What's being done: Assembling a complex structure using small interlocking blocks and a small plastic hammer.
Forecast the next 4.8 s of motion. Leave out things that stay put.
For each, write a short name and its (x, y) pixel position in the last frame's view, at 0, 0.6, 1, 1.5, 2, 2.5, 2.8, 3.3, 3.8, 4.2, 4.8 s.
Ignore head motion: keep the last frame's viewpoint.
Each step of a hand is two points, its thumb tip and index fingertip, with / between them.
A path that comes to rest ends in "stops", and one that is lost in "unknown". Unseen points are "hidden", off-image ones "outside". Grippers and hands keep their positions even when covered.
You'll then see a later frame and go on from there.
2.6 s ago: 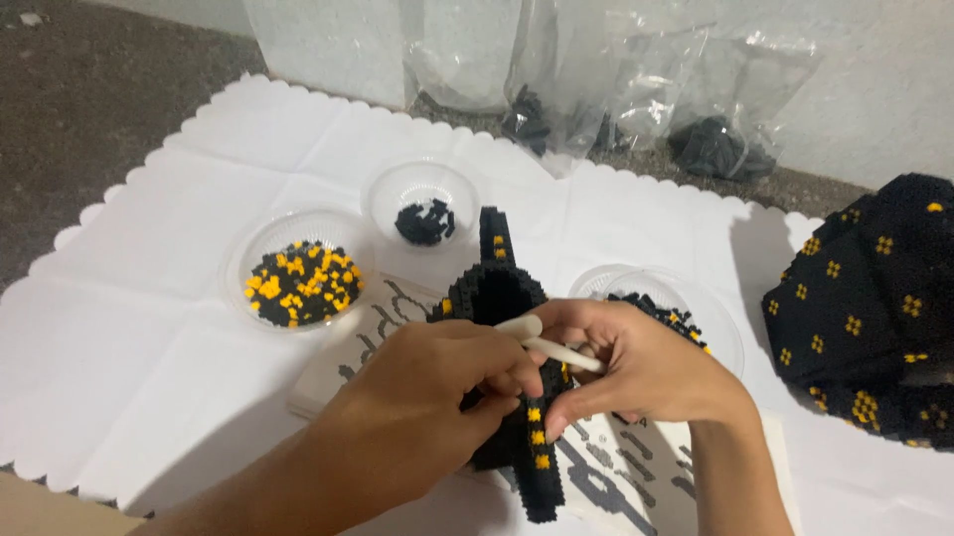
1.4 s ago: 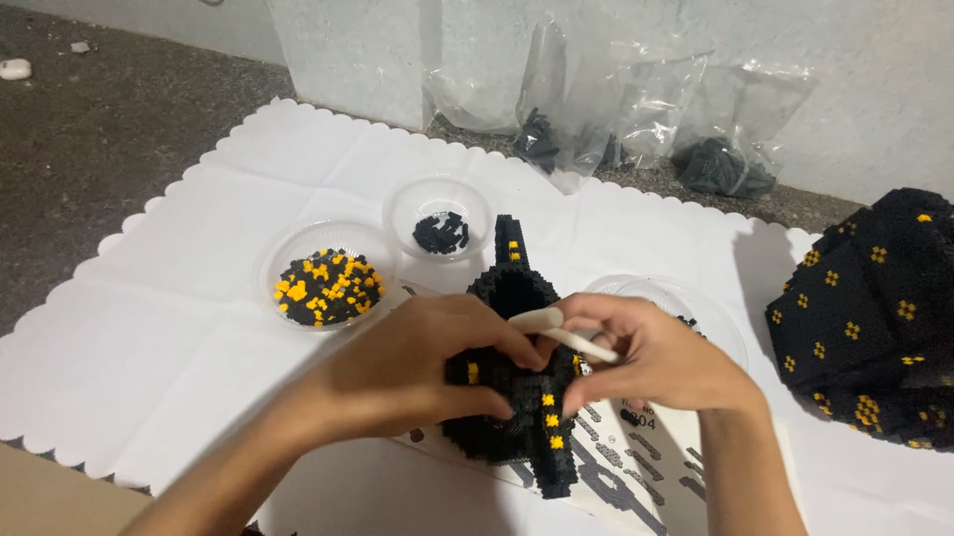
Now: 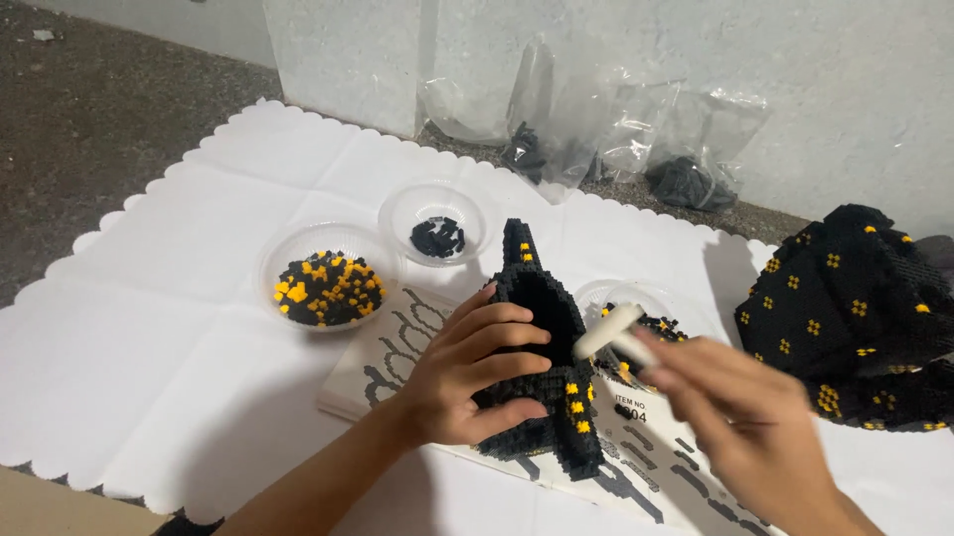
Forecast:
black and yellow block head model with ears: (534, 365) (534, 365) (536, 365) (537, 360) (530, 355) (519, 341) (523, 323) (516, 316) (471, 264) (453, 256) (484, 298)
small white plastic hammer: (623, 341) (646, 345) (635, 361) (643, 366) (632, 387) hidden hidden hidden hidden hidden hidden
left hand: (545, 409)/(545, 372) (546, 410)/(546, 374) (548, 411)/(547, 375) (547, 411)/(545, 353) (501, 422)/(497, 255) (552, 399)/(470, 286) (532, 368)/(447, 257) (498, 348)/(477, 286) (465, 313)/(445, 242) (424, 291)/(420, 250) (471, 334)/(457, 267)
right hand: (657, 386)/(634, 338) (674, 405)/(646, 350) (680, 420)/(653, 363) (674, 420)/(655, 366) (634, 429)/(634, 396) (594, 430)/(612, 376) (557, 350)/(572, 333) (558, 344)/(575, 317) (548, 367)/(557, 320) (575, 399)/(555, 384) (554, 376)/(567, 325)

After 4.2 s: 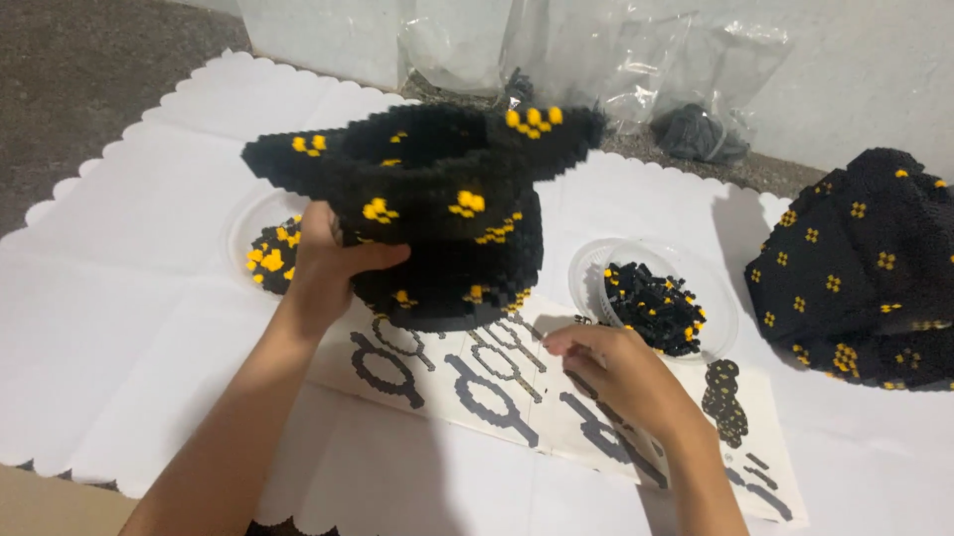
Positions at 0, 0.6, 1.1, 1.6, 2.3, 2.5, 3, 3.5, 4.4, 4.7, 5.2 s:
black and yellow block head model with ears: (437, 216) (474, 261) (465, 249) (456, 213) (482, 258) (488, 265) (493, 285) (496, 298) (504, 304) stops
tiny yellow block: hidden hidden hidden hidden hidden hidden (645, 299) (652, 297) (625, 334) (625, 332) hidden
left hand: (402, 252)/(396, 207) (457, 299)/(441, 227) (453, 279)/(436, 228) (412, 249)/(408, 231) (469, 294)/(451, 235) (475, 308)/(457, 230) (484, 325)/(467, 232) (485, 343)/(469, 225) (333, 240)/(353, 215) (326, 263)/(351, 243) (342, 224)/(351, 217)
right hand: (571, 365)/(550, 350) (548, 341)/(562, 287) (551, 333)/(567, 280) (551, 356)/(542, 343) (633, 295)/(637, 282) (632, 314)/(636, 300) (638, 318)/(643, 297) (639, 320)/(650, 290) (629, 322)/(630, 319) (627, 318)/(630, 316) (620, 328)/(616, 312)

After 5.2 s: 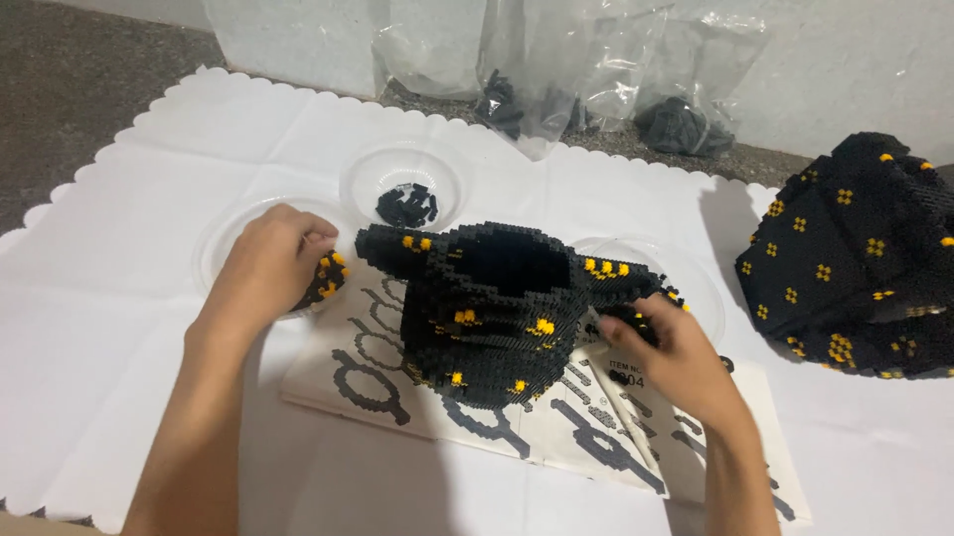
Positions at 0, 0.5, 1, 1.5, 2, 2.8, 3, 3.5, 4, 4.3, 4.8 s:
black and yellow block head model with ears: (492, 313) (475, 298) (473, 298) (475, 302) (473, 301) (463, 300) (470, 309) (483, 312) (499, 306) (499, 306) (487, 309)
left hand: (321, 242)/(331, 234) (363, 225)/(369, 216) (357, 222)/(371, 222) (359, 216)/(370, 215) (350, 202)/(365, 203) (355, 205)/(369, 196) (364, 200)/(379, 199) (354, 196)/(366, 192) (298, 141)/(296, 107) (538, 254)/(559, 229) (535, 286)/(542, 272)
right hand: (610, 334)/(606, 317) (516, 364)/(563, 295) (508, 364)/(560, 293) (538, 357)/(568, 298) (596, 345)/(602, 294) (532, 360)/(558, 305) (584, 334)/(588, 314) (654, 318)/(636, 296) (631, 313)/(627, 305) (636, 295)/(627, 280) (607, 294)/(605, 273)

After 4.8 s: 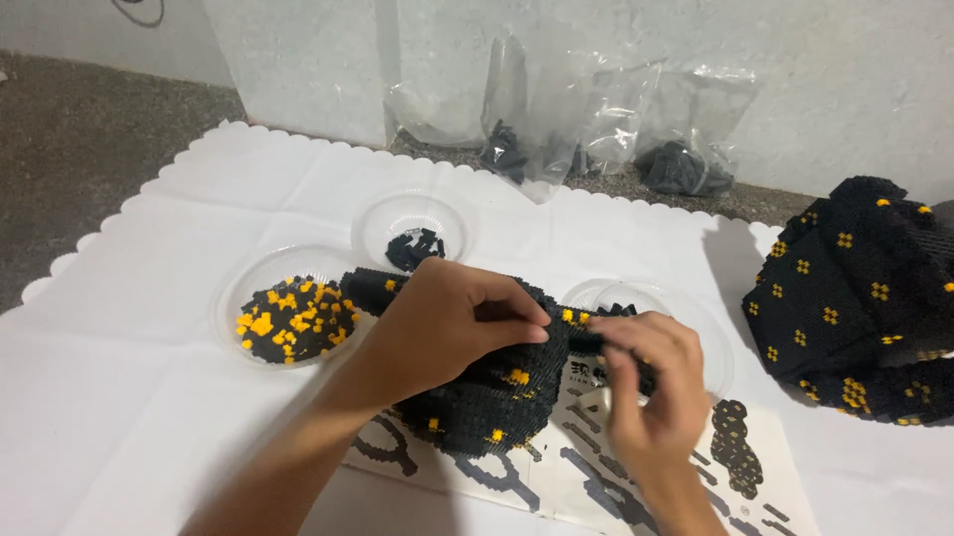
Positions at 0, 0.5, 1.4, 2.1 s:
right hand: (608, 345)/(605, 325) (586, 370)/(580, 360) stops

